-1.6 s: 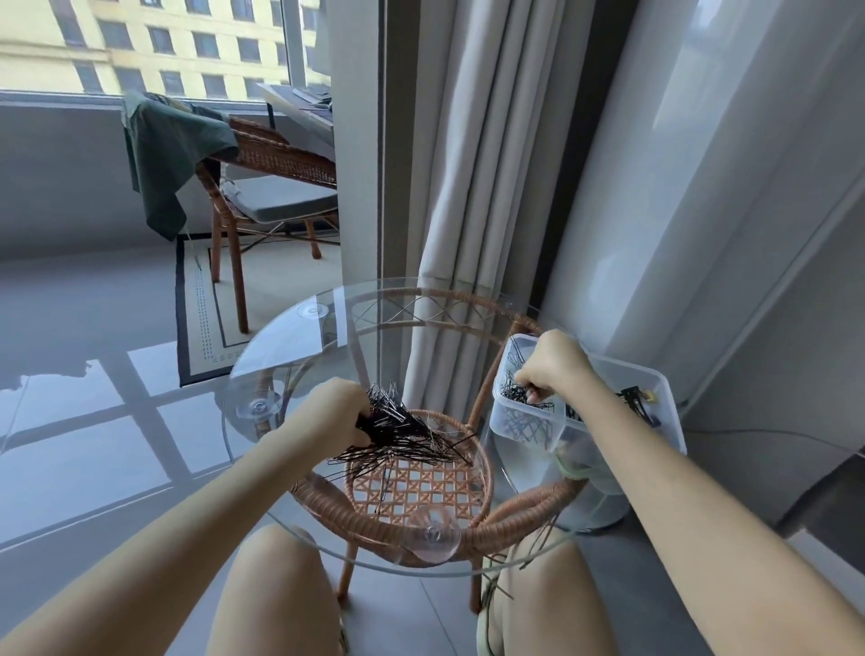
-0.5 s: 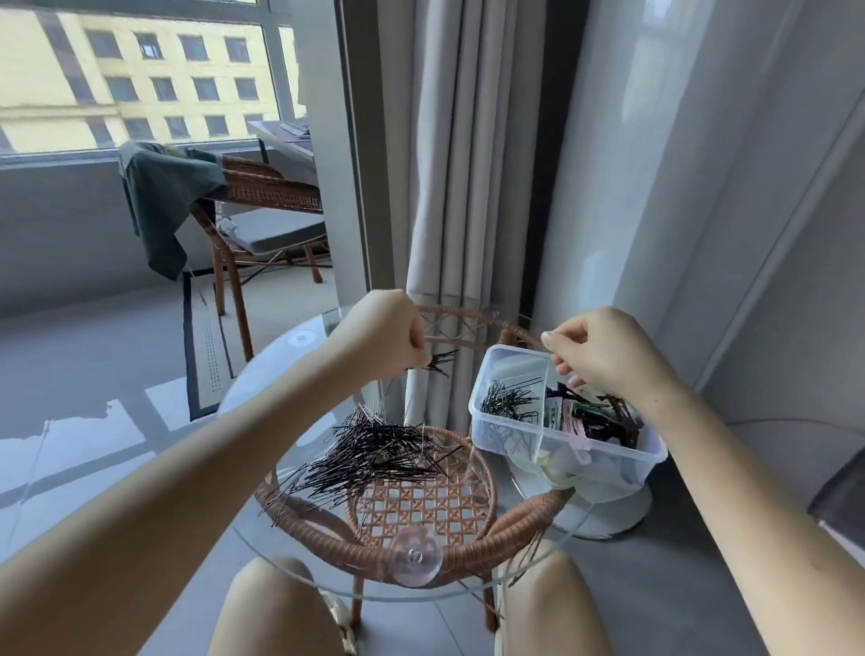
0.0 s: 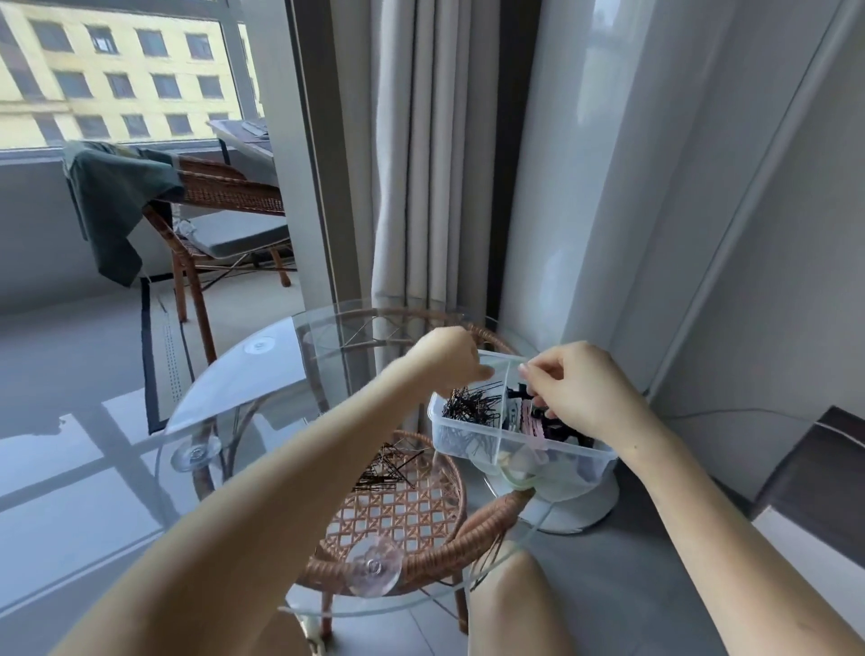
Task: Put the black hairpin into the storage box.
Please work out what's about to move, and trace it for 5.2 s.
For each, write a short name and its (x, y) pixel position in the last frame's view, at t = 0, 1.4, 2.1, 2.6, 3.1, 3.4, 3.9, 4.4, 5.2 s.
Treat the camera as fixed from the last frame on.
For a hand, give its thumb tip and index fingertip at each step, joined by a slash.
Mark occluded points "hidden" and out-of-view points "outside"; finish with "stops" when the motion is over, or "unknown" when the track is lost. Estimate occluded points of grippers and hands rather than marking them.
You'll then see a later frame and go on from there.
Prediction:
bunch of black hairpins: (389, 464) (330, 474) (328, 471) (325, 467) (317, 473) (312, 474) (297, 477) (329, 477) (329, 477)
left hand: (488, 369)/(468, 366) (332, 446)/(333, 423) (323, 494)/(312, 462) (304, 484)/(300, 480) (287, 475)/(291, 485) (280, 475)/(275, 493) (289, 436)/(291, 439) (437, 372)/(443, 377) (302, 406)/(301, 401)
right hand: (521, 362)/(532, 385) (329, 490)/(337, 430) (348, 475)/(367, 468) (372, 455)/(407, 470) (442, 379)/(466, 387) (473, 385)/(495, 394) (472, 368)/(489, 390) (527, 360)/(549, 392) (406, 488)/(408, 443)

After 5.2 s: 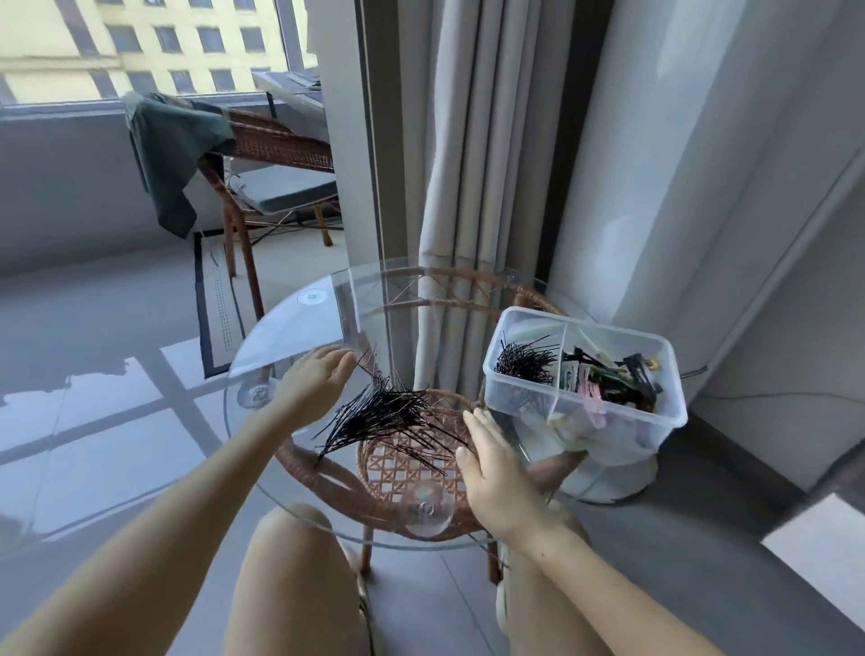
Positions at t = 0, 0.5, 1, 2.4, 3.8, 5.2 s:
bunch of black hairpins: (383, 417) (367, 421) (363, 440) (377, 427) (386, 419) (390, 423)
left hand: (357, 356)/(354, 352) (386, 379)/(401, 376) (341, 358)/(361, 362) (381, 442)/(374, 390) (368, 375)/(363, 391) (352, 484)/(303, 463)
right hand: (459, 439)/(461, 397) (401, 369)/(410, 354) (396, 394)/(396, 369) (445, 368)/(437, 359) (527, 321)/(514, 321) (429, 497)/(470, 421)

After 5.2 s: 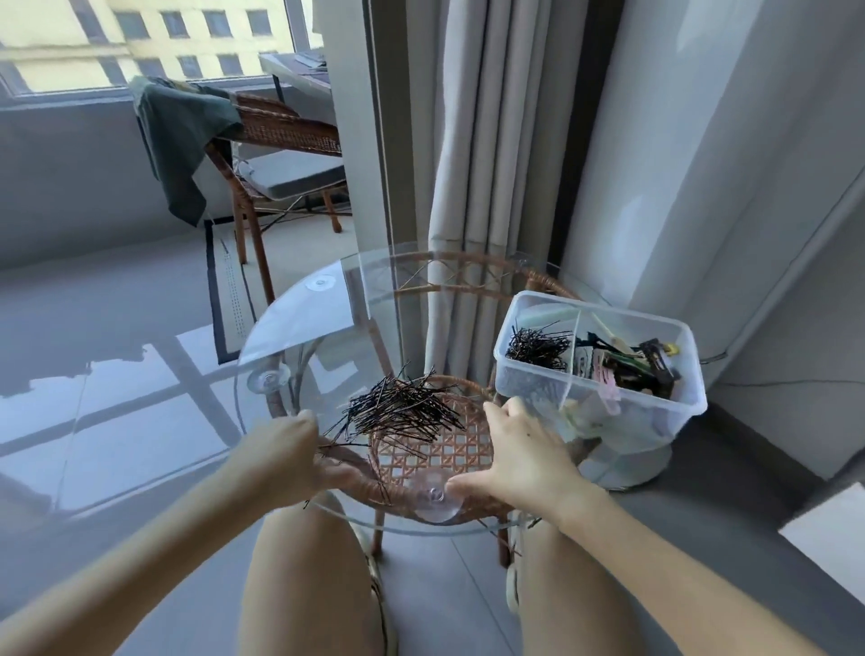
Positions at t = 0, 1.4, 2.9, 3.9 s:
bunch of black hairpins: (399, 410) (389, 401) (405, 405) (369, 407)
left hand: (362, 470)/(312, 449) (377, 428)/(383, 369) (389, 392)/(371, 407) (375, 364)/(365, 387)
right hand: (439, 483)/(480, 408) (405, 410)/(405, 397) (530, 294)/(556, 326) (414, 392)/(396, 391)

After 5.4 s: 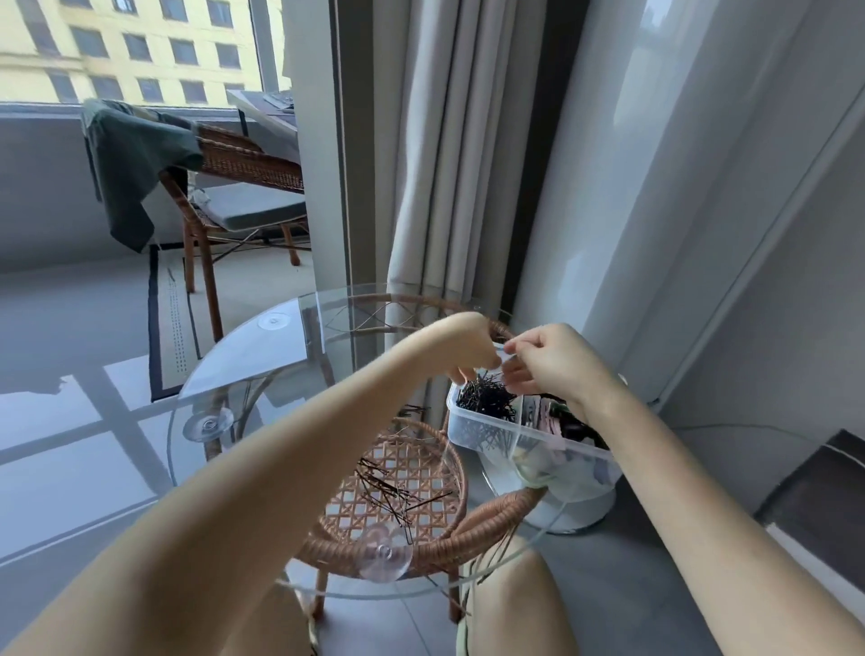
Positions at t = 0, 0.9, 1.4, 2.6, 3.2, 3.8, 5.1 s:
bunch of black hairpins: (385, 484) (369, 473) (366, 468) (347, 451) (343, 456) (406, 373) (486, 391)
left hand: (492, 358)/(482, 359) (343, 410)/(356, 402) (337, 405)/(371, 407) (339, 474)/(325, 476) (335, 455)/(322, 465) (421, 376)/(405, 369) (360, 429)/(376, 416)
right hand: (518, 347)/(499, 352) (400, 436)/(389, 423) (406, 415)/(386, 413) (365, 446)/(370, 448) (401, 413)/(406, 426) (499, 344)/(498, 369) (407, 422)/(402, 434)

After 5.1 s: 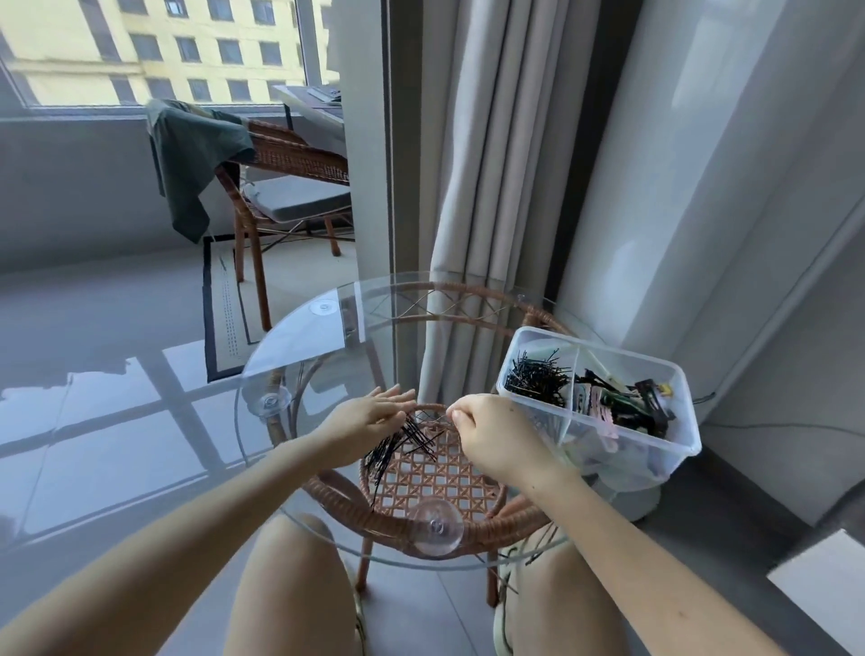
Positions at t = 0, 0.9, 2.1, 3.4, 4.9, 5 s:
left hand: (409, 411)/(423, 399) (316, 436)/(343, 426) (394, 429)/(361, 446) (355, 438)/(372, 436) (420, 411)/(414, 414) (394, 446)/(389, 432)
right hand: (456, 404)/(451, 417) (375, 449)/(422, 429) (531, 347)/(525, 354) (409, 439)/(421, 440) (585, 356)/(583, 373) (567, 374)/(570, 388)

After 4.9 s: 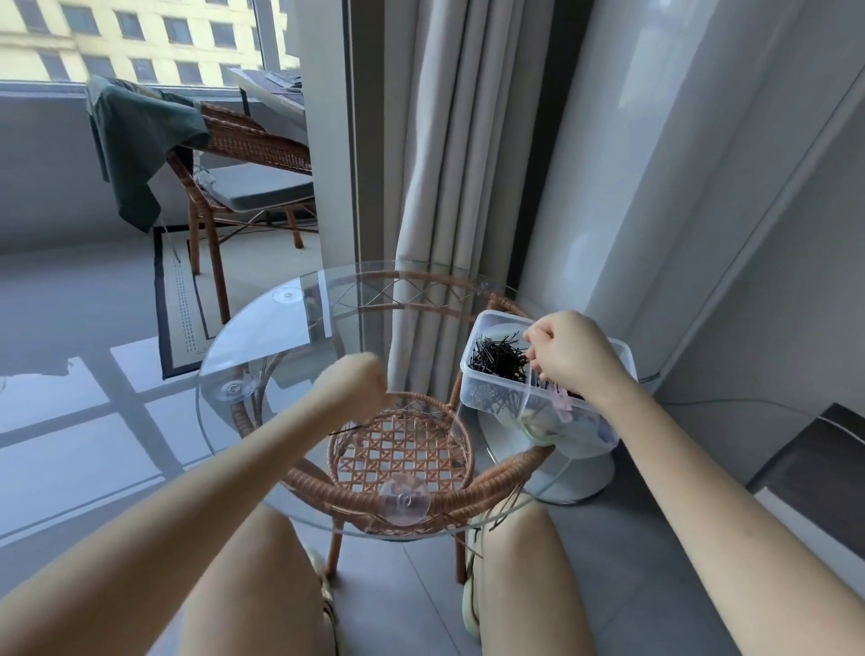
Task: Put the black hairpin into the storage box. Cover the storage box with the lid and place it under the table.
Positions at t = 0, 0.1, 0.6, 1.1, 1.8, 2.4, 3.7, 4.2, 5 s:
clear plastic storage box: (547, 381) (547, 381) (547, 379) (404, 395) (397, 404) stops
green-rimmed lid with flower print: hidden hidden hidden (548, 387) (547, 383) (503, 283) (397, 378) stops
left hand: (387, 393)/(382, 395) (362, 427)/(357, 414) (340, 407)/(349, 420) (385, 343)/(387, 349) (378, 366)/(386, 355) (316, 328)/(331, 324) (307, 362)/(301, 367) (304, 369)/(299, 376) (329, 362)/(293, 407)
right hand: (542, 335)/(541, 352) (525, 352)/(529, 365) (542, 409)/(551, 413) (406, 444)/(413, 439) (508, 427)/(532, 406) (553, 324)/(548, 314) (482, 359)/(511, 382) (481, 365)/(498, 392) (465, 376)/(484, 401)

